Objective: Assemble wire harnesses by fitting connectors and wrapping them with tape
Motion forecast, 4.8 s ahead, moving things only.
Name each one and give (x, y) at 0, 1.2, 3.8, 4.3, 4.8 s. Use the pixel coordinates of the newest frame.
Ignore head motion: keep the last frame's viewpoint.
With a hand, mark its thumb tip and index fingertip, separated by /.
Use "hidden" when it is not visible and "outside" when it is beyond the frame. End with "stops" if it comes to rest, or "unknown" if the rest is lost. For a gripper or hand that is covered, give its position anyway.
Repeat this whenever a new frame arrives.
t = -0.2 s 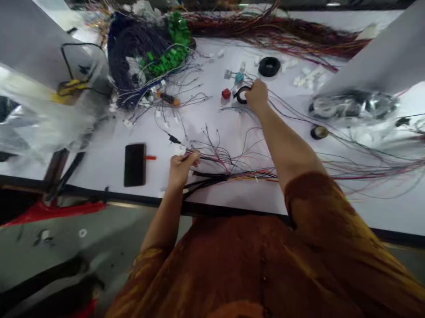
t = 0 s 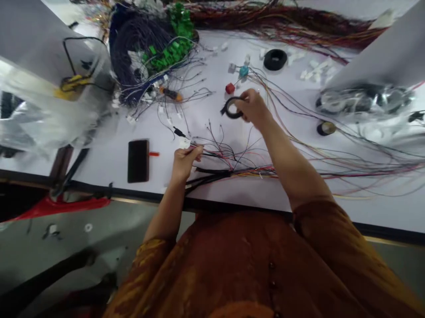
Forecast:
black tape roll with tan core: (233, 108) (227, 146) (232, 137) (220, 135) (231, 137)
multicolored wire harness with black taped branches: (229, 170) (232, 172) (233, 163) (231, 159) (230, 157)
left hand: (203, 148)/(201, 156) (208, 153)/(207, 153) (222, 147)/(221, 149) (218, 146)/(219, 147) (221, 140)/(217, 139)
right hand: (236, 104)/(237, 100) (228, 142)/(226, 138) (229, 136)/(234, 135) (221, 133)/(222, 132) (233, 133)/(230, 132)

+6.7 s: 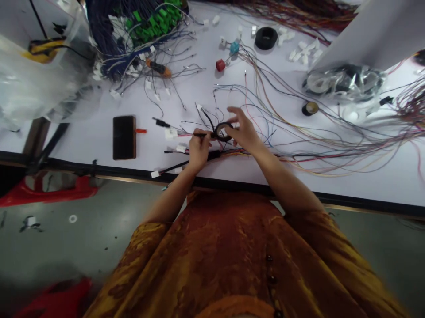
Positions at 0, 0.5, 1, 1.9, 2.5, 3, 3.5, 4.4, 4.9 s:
black tape roll with tan core: (224, 132) (226, 141) (217, 125) (200, 95) stops
teal connector: (234, 48) (234, 48) (234, 48) (234, 48) (234, 48) (234, 48) (234, 47) (228, 6) (202, 71)
red connector with wire: (220, 65) (220, 65) (220, 65) (220, 65) (220, 65) (220, 65) (220, 65) (259, 9) (257, 18)
left hand: (211, 134)/(211, 137) (219, 137)/(218, 137) (217, 137)/(217, 136) (177, 135)/(173, 132) (208, 147)/(209, 145) (207, 128)/(206, 130) (211, 128)/(210, 132) stops
right hand: (226, 127)/(224, 110) (224, 139)/(221, 137) unknown

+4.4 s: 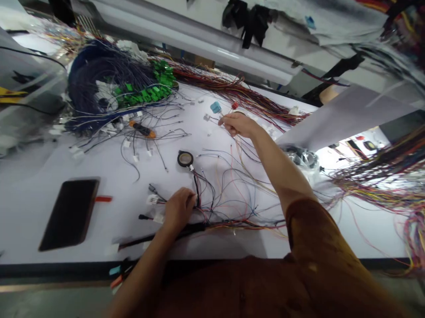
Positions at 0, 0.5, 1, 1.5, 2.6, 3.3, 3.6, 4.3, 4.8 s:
teal connector: (215, 108) (189, 143) (194, 135) (200, 132) (175, 199) (187, 198) (186, 198) (186, 200) (184, 197)
grey connector with wires: (207, 117) (206, 118) (203, 133) (194, 131) stops
left hand: (194, 195)/(194, 200) (195, 196)/(193, 200) (194, 196)/(194, 199) (194, 196)/(194, 199) (184, 196)/(189, 192) (189, 196)/(191, 195) (188, 195)/(191, 194) (196, 196)/(196, 195) (188, 193)/(188, 190)
right hand: (219, 120)/(220, 124) (231, 148)/(237, 154) (219, 148)/(213, 150) (223, 131)/(219, 133) (216, 194)/(216, 198) (197, 190)/(197, 194) (198, 191)/(200, 194) (200, 196)/(203, 195) (204, 195)/(206, 192)

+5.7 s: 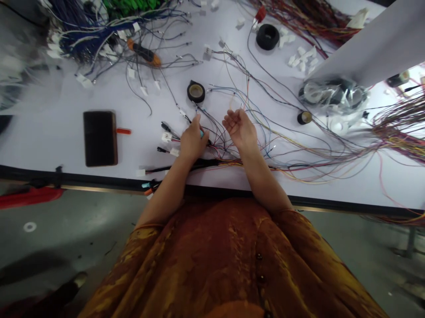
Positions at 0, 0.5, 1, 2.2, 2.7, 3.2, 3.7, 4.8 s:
teal connector: (202, 133) (187, 127) (188, 121) (190, 123) (188, 129) (190, 130) (191, 131) hidden
left hand: (209, 131)/(204, 116) (181, 113)/(190, 119) (182, 116)/(189, 110) (195, 120)/(197, 119) (180, 112)/(191, 122) (187, 115)/(194, 124) (189, 116)/(195, 124) (198, 118)/(205, 116)
right hand: (237, 101)/(233, 116) (202, 123)/(206, 129) (204, 124)/(207, 130) (206, 125)/(207, 133) (223, 134)/(225, 139) (225, 136)/(226, 136) (241, 116)/(240, 128) (232, 91)/(235, 100)

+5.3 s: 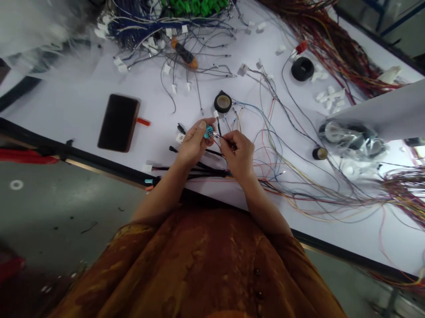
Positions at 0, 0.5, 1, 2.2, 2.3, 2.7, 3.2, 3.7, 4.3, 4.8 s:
teal connector: (209, 133) (211, 133) (218, 137) (212, 134) (212, 134) (216, 138) (216, 140) (217, 138) (219, 141) (221, 140)
left hand: (206, 117)/(214, 120) (209, 119)/(215, 122) (216, 128)/(220, 128) (210, 124)/(217, 125) (211, 126)/(217, 125) (215, 130)/(220, 127) (216, 132)/(222, 128) (219, 134)/(224, 129) stops
right hand: (222, 139)/(223, 145) (221, 136)/(223, 146) (222, 136)/(225, 144) (223, 139)/(222, 145) (222, 139)/(222, 146) (219, 142)/(219, 148) (220, 145)/(218, 149) (222, 145)/(221, 152) (223, 146)/(222, 150) (232, 147)/(230, 154)

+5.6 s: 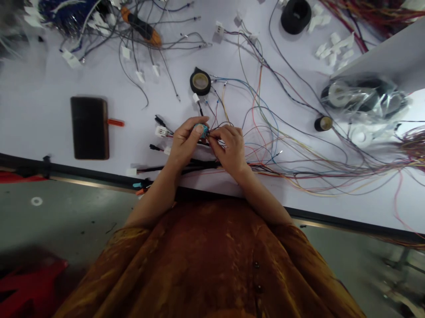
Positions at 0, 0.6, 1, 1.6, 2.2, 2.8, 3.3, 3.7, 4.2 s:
teal connector: (204, 130) (201, 131) (174, 117) (179, 118) (181, 118) (182, 119) (184, 120) stops
left hand: (202, 127)/(209, 120) (198, 121)/(207, 122) (164, 104)/(173, 105) (171, 107)/(177, 107) (171, 106)/(180, 108) (172, 104)/(179, 108) (175, 108)/(183, 111) stops
right hand: (208, 136)/(208, 141) (207, 136)/(207, 144) (243, 136)/(241, 137) (220, 156)/(216, 152) (222, 155)/(212, 142) (224, 148)/(223, 150) (226, 161)/(229, 161) (217, 157)/(219, 160) (232, 181)/(227, 178)

